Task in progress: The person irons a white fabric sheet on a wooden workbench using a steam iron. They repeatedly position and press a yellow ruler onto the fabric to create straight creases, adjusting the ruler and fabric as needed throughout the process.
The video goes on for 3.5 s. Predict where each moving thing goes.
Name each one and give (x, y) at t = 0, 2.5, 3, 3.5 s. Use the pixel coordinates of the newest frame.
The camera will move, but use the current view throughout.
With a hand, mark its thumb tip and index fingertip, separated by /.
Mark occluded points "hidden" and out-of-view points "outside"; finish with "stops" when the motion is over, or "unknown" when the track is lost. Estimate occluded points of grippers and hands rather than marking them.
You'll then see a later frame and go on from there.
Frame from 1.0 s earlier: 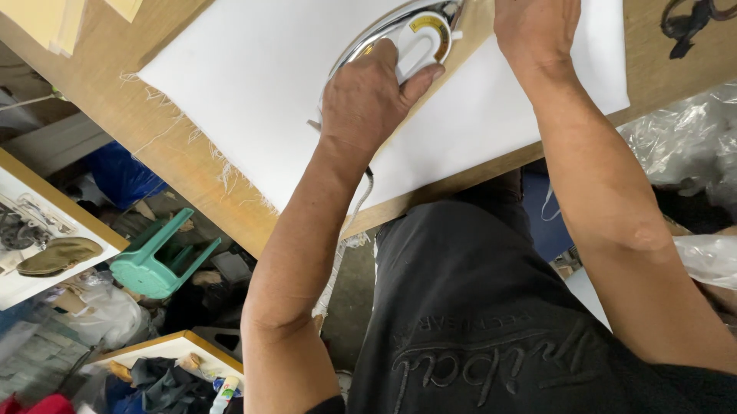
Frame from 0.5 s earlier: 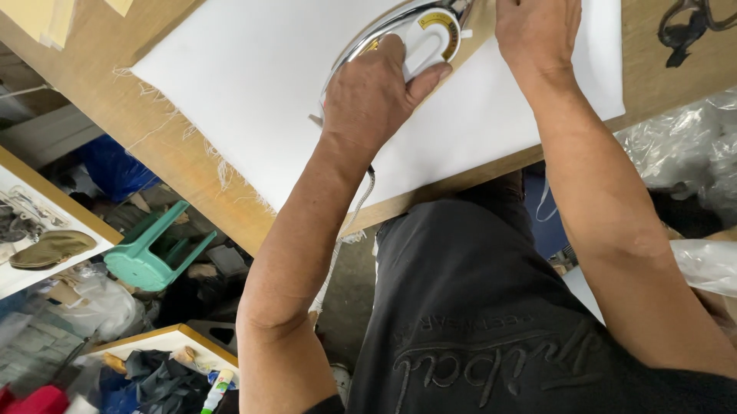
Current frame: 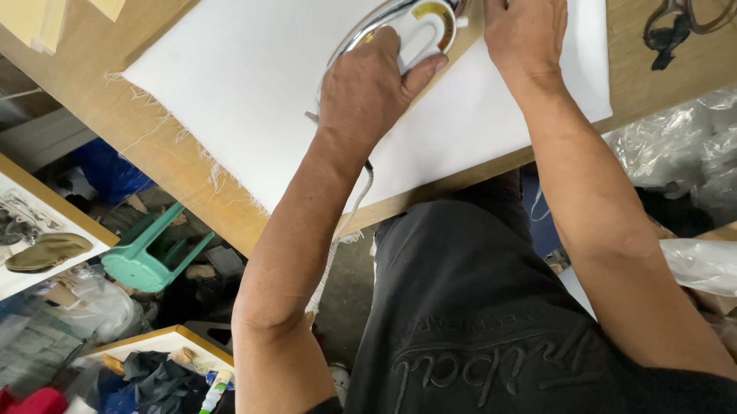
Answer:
white and chrome iron: (389, 46) (409, 25) (406, 25) (411, 18)
folded beige fabric strip: (463, 40) hidden hidden (483, 20)
left hand: (443, 62)/(386, 67) (467, 41)/(404, 49) (464, 43)/(401, 50) (465, 34)/(404, 43)

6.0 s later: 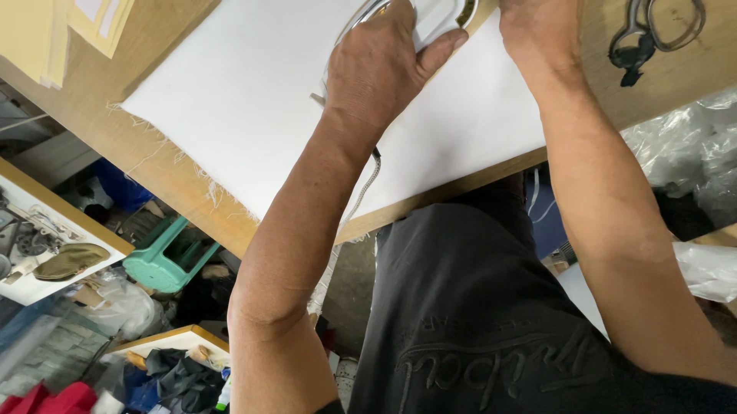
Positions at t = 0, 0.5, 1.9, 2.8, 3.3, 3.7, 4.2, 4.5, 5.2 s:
white and chrome iron: (398, 23) (406, 11) (412, 43) (422, 40) (419, 41) (423, 35) (447, 23) (452, 17) (442, 26)
folded beige fabric strip: (477, 21) (477, 19) (401, 99) stops
black-handled tailor scissors: (645, 25) (645, 25) (645, 25) (645, 25) (645, 25) (645, 25) outside outside outside
left hand: (462, 36)/(401, 45) (473, 24)/(405, 37) (491, 8)/(419, 9) (482, 16)/outside (486, 8)/(415, 17) (484, 3)/outside outside/(430, 23) outside/(430, 28) (496, 3)/(429, 34)
right hand: outside/(521, 3) (524, 2)/(526, 10) (632, 2)/outside outside outside outside outside outside outside

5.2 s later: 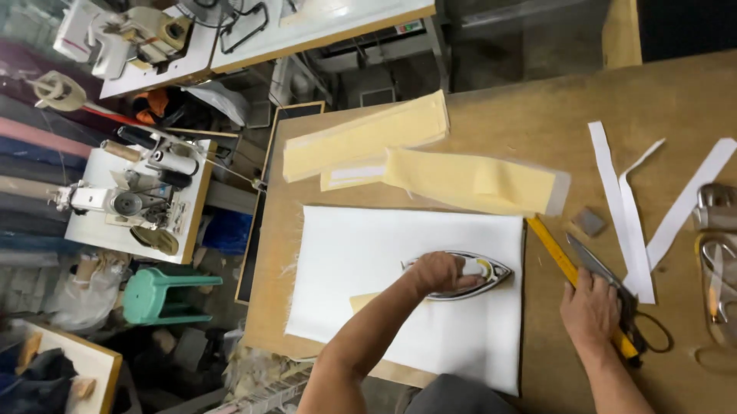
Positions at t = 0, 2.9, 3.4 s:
white and chrome iron: (461, 276) (403, 283) (390, 286)
folded beige fabric strip: (426, 296) (369, 297) (348, 300)
left hand: (483, 281)/(454, 277) (341, 299)/(338, 306) (319, 297)/(316, 302)
right hand: (566, 286)/(582, 269) (424, 280)/(419, 269) (417, 297)/(415, 275)

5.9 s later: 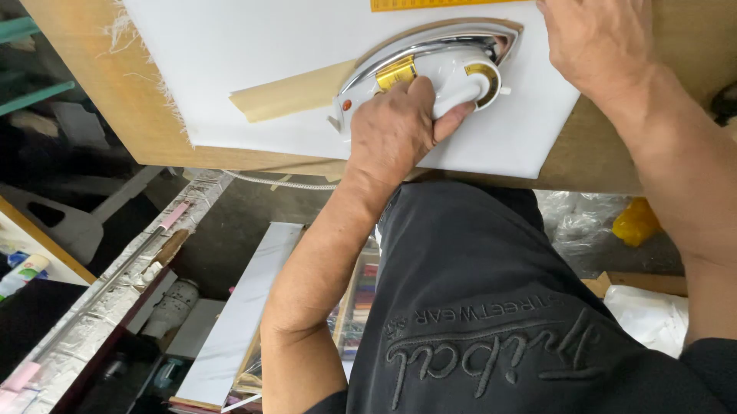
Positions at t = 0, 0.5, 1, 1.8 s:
white and chrome iron: (426, 83) (415, 100) (390, 124) (217, 87)
yellow ruler: hidden hidden (473, 31) (467, 44)
left hand: (468, 108)/(415, 112) (456, 130)/(409, 133) (427, 150)/(383, 154) (249, 106)/(220, 104)

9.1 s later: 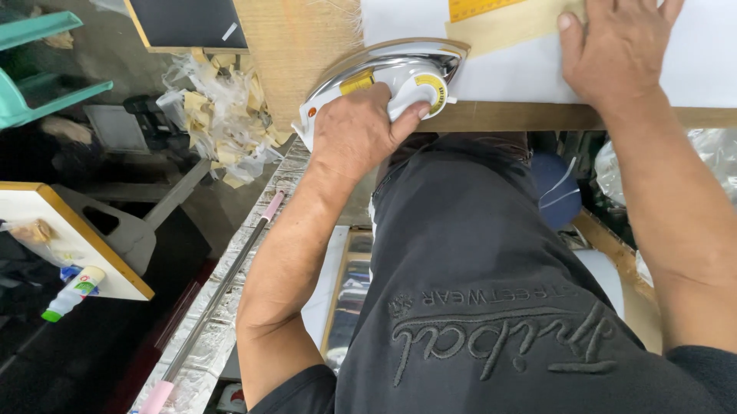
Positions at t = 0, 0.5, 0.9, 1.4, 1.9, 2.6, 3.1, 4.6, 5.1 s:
white and chrome iron: (382, 90) (330, 88) outside outside outside outside stops
yellow ruler: (495, 5) (529, 5) outside outside outside (565, 5) (642, 71) outside outside
folded beige fabric strip: (541, 20) (541, 20) (541, 20) (541, 20) (541, 20) (541, 20) (585, 5) outside outside
left hand: (425, 108)/(383, 113) (332, 93)/(310, 113) outside outside outside (382, 90)/(379, 73) (493, 43)/(486, 12) (478, 39)/(475, 28) outside
right hand: (574, 10)/outside (523, 47)/outside (531, 50)/outside (530, 46)/outside (533, 46)/outside (536, 51)/outside (626, 68)/(613, 57) unknown

